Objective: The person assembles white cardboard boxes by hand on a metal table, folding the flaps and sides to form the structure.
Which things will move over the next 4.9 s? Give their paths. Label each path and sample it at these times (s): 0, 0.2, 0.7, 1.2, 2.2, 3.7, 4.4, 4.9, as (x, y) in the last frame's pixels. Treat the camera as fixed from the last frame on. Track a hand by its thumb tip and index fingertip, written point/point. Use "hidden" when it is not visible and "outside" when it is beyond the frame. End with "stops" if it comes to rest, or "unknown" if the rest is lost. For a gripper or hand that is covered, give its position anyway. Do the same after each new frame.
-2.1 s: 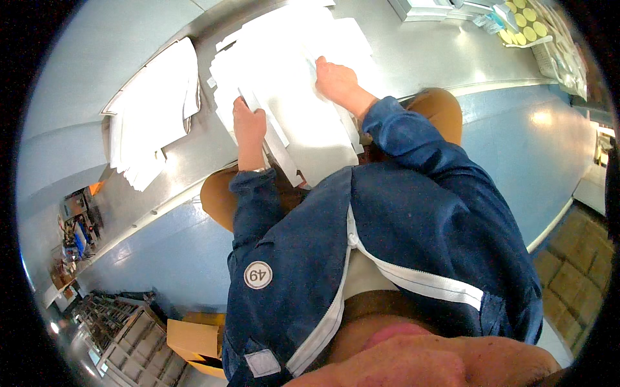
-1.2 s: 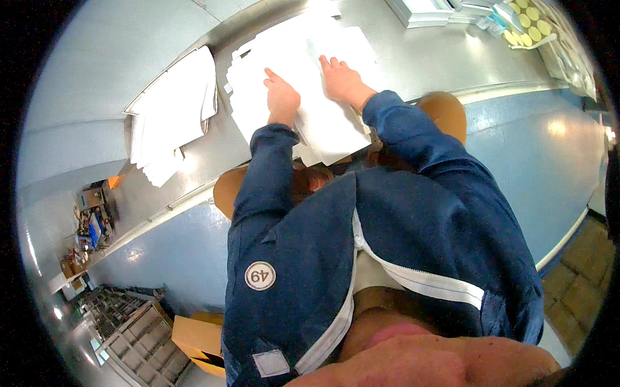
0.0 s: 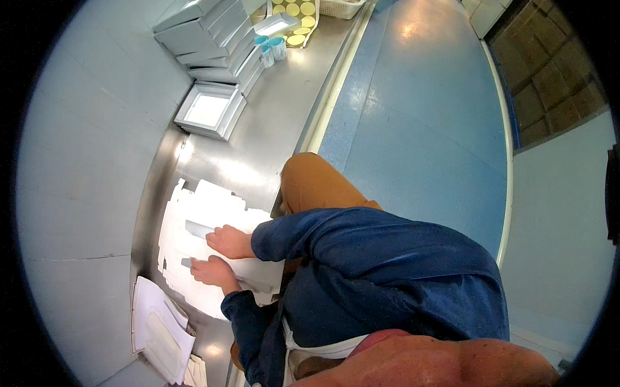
white cardboard box blank: (219, 254) (216, 255) (228, 263) (213, 259) (202, 260) stops
left hand: (206, 261)/(190, 260) (207, 258)/(194, 254) (249, 302)/(240, 281) (244, 281)/(238, 285) (226, 277)/(224, 276) (234, 273)/(232, 270) (240, 286)/(231, 273) (236, 284)/(234, 275)
right hand: (217, 250)/(215, 244) (217, 244)/(211, 237) (271, 239)/(249, 248) (256, 251)/(242, 247) (228, 258)/(225, 256) (234, 255)/(229, 255) (242, 265)/(230, 264) (268, 263)/(255, 265)

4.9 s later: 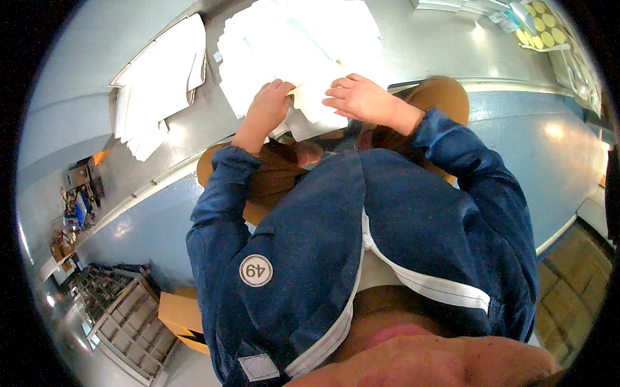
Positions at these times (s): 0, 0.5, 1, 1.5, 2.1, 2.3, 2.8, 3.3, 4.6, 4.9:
left hand: (286, 97)/(292, 89) (290, 105)/(293, 90) (284, 105)/(292, 90) (289, 98)/(291, 94) (293, 99)/(285, 90) (298, 93)/(288, 83) (296, 91)/(289, 79) (307, 95)/(302, 89) (315, 94)/(305, 92) (302, 95)/(292, 89)
right hand: (338, 113)/(326, 101) (318, 89)/(312, 81) (355, 87)/(351, 73) (344, 72)/(340, 68) (335, 77)/(347, 70) (336, 78)/(354, 71) (327, 83)/(320, 74) (323, 81)/(321, 79) (334, 82)/(327, 76) (323, 84)/(320, 79)

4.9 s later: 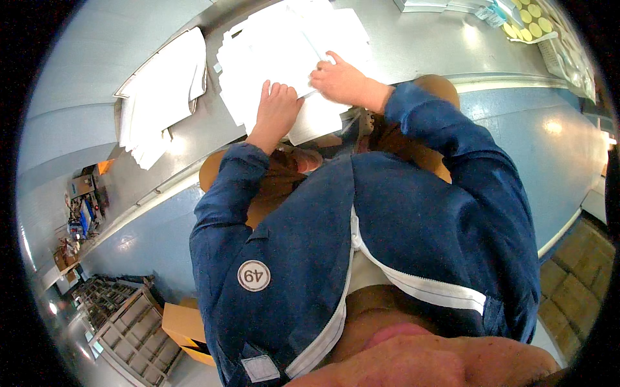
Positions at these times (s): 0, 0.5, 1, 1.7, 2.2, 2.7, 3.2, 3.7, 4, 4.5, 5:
white cardboard box blank: (289, 63) (296, 68) (292, 71) (291, 73) (287, 72) (304, 66) (302, 66) (308, 68) (305, 63) (296, 73) (301, 78)
left hand: (302, 101)/(292, 95) (279, 97)/(292, 93) (282, 105)/(293, 100) (280, 107)/(287, 104) (298, 115)/(302, 106) (320, 110)/(322, 102) (320, 110)/(322, 99) (321, 114)/(324, 102) (324, 111)/(325, 101) (301, 125)/(297, 105) (291, 116)/(290, 109)
right hand: (322, 90)/(319, 85) (318, 107)/(313, 100) (317, 113)/(310, 103) (318, 113)/(313, 105) (330, 101)/(320, 94) (335, 92)/(330, 94) (332, 96)/(329, 94) (336, 96)/(336, 94) (335, 98)/(332, 93) (344, 95)/(338, 94) (342, 87)/(343, 88)

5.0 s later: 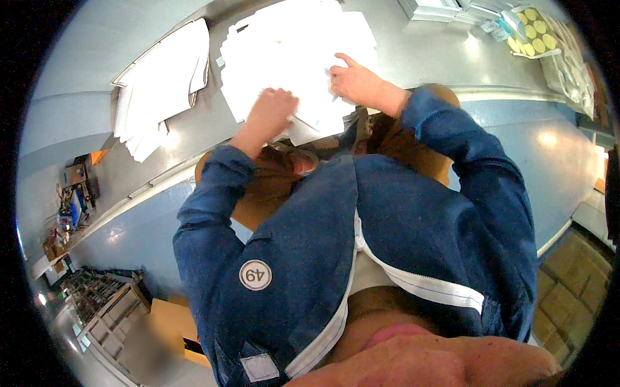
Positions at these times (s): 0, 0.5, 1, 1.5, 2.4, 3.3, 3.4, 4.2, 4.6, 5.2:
white cardboard box blank: (302, 77) (313, 69) (310, 76) (309, 78) (298, 58) (301, 58) (300, 58) (297, 61) (293, 64) (290, 63)
left hand: (290, 115)/(290, 107) (331, 96)/(322, 87) (277, 90)/(267, 69) (277, 108)/(288, 102) (301, 94)/(297, 94) (308, 96)/(303, 97) (307, 96)/(303, 97) (281, 108)/(295, 91) (288, 118)/(294, 105) (289, 111)/(291, 106)
right hand: (342, 89)/(344, 90) (339, 82)/(330, 80) (351, 105)/(338, 97) (347, 113)/(336, 102) (322, 84)/(322, 81) (330, 86)/(330, 87) (330, 85)/(330, 88) (326, 93)/(322, 79) (332, 122)/(316, 97) (342, 116)/(326, 106)

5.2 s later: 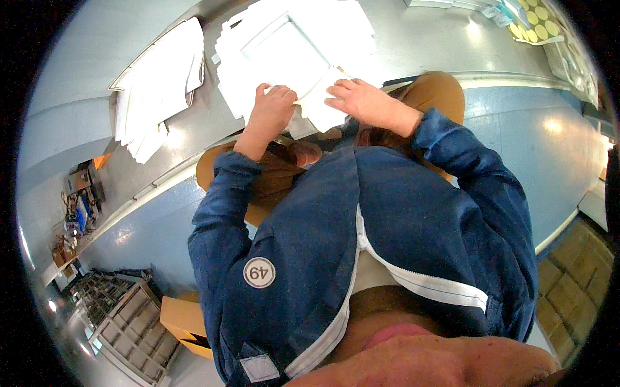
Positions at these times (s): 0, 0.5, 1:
left hand: (290, 106)/(292, 101) (301, 113)/(307, 98) (300, 109)/(309, 99)
right hand: (346, 109)/(329, 99) (334, 96)/(328, 89) (371, 92)/(362, 71)

